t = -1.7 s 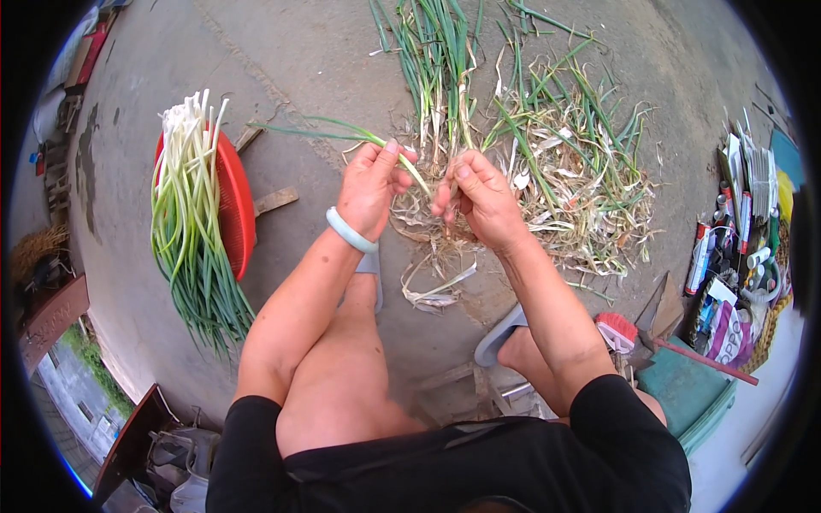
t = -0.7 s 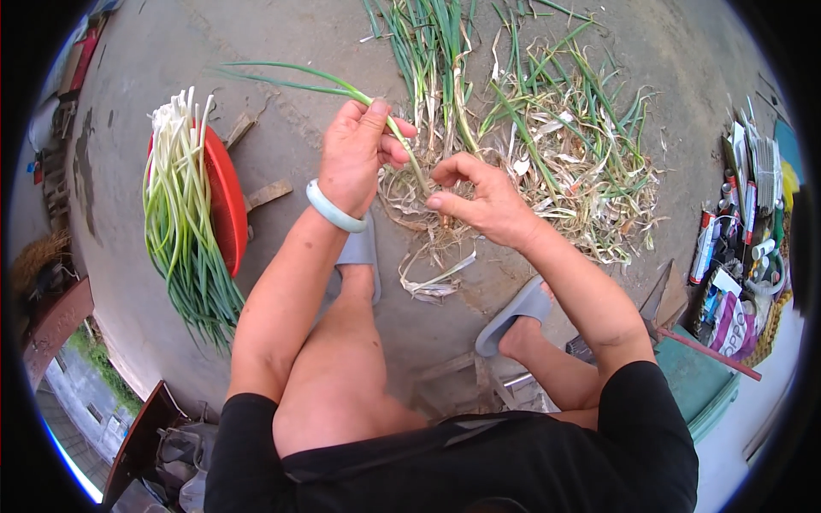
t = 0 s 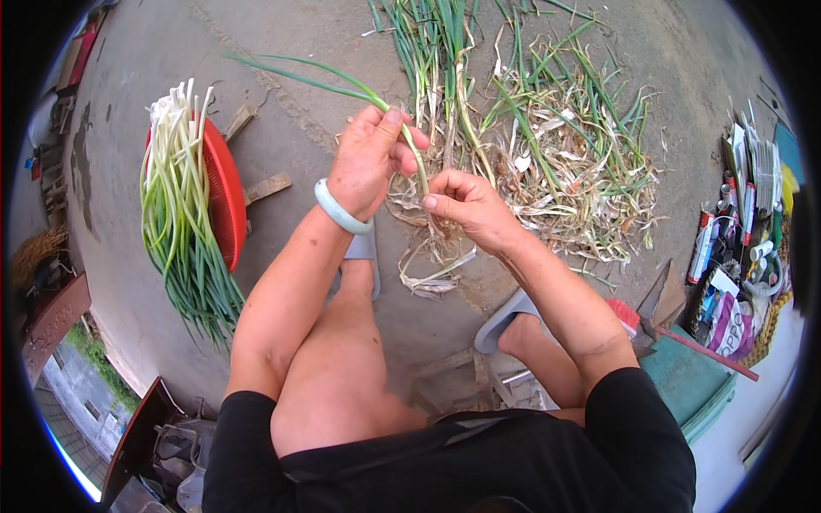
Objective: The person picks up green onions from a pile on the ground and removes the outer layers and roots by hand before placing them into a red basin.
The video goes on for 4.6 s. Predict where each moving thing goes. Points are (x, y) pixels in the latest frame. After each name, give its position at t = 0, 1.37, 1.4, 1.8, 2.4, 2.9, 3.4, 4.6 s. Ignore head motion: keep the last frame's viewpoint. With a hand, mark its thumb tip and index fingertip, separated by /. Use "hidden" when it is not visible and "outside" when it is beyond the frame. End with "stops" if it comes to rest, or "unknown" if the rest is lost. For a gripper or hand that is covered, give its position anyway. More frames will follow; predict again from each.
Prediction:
thin green onion: (396, 118) (406, 140) (407, 139) (386, 133) (375, 127) (376, 128) (384, 126) (370, 132)
left hand: (394, 111)/(406, 118) (420, 157)/(427, 158) (419, 155)/(425, 156) (400, 144)/(410, 145) (389, 133)/(400, 136) (393, 136)/(403, 137) (394, 138)/(412, 135) (380, 146)/(398, 134)
right hand: (429, 201)/(430, 205) (445, 188)/(445, 198) (448, 185)/(447, 196) (470, 174)/(466, 183) (446, 199)/(439, 199) (450, 194)/(443, 194) (462, 216)/(450, 209) (432, 240)/(412, 234)

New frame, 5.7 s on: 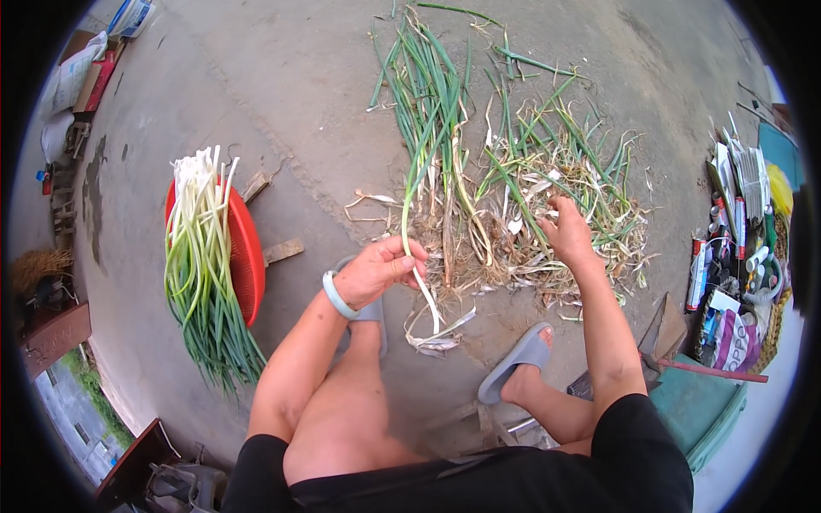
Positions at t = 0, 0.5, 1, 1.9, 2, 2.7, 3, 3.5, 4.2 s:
thin green onion: (405, 231) (430, 227) (161, 309) (194, 237) (198, 234) hidden hidden hidden hidden
thick green onion with bent stalk: (455, 151) (455, 151) (455, 151) (455, 151) (455, 151) (465, 157) (474, 157) (559, 235) (701, 464)
left hand: (413, 259)/(424, 257) (434, 283)/(443, 234) (157, 316)/(151, 317) (180, 250)/(193, 231) (190, 250)/(203, 232) (325, 232)/(337, 220) (365, 231)/(375, 223) (479, 136)/(467, 130) (619, 249)/(592, 249)
right hand: (544, 210)/(552, 213) (513, 233)/(512, 228) (514, 245)/(513, 241) (490, 273)/(490, 271) (496, 262)/(495, 261) (468, 185)/(468, 181) (476, 209)/(471, 201) (486, 241)/(481, 218) (624, 285)/(600, 269)

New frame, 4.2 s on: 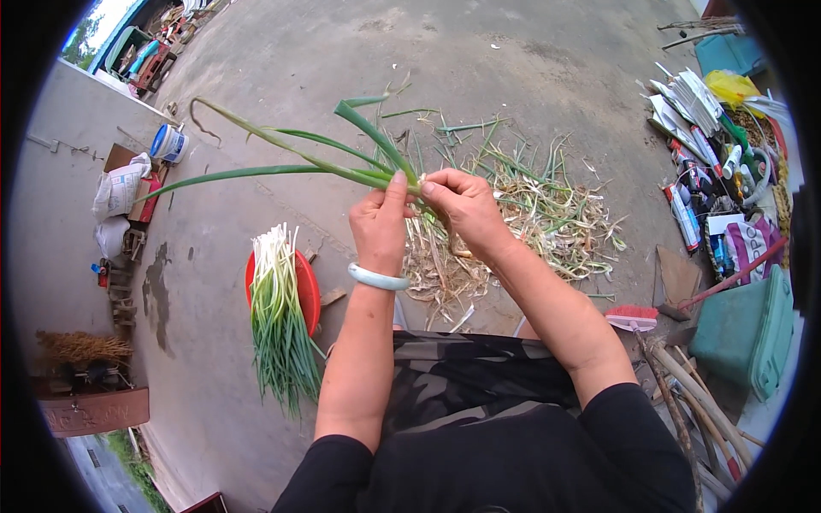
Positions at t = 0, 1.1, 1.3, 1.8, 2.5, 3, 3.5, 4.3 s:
thick green onion with bent stalk: (416, 190) (368, 184) (382, 184) (398, 179) (415, 174) (419, 176) (430, 177) (364, 173)
left hand: (400, 176)/(410, 185) (333, 173)/(345, 175) (359, 174)/(372, 176) (380, 170)/(372, 167) (403, 179)/(406, 171) (405, 181)/(400, 172) (389, 173)/(386, 167) (325, 171)/(328, 165)
right hand: (425, 189)/(420, 190) (537, 172)/(539, 171) (482, 158)/(471, 152) (420, 203)/(422, 197) (424, 191)/(431, 187) (427, 179)/(431, 184) (450, 144)/(445, 153) (489, 156)/(495, 156)

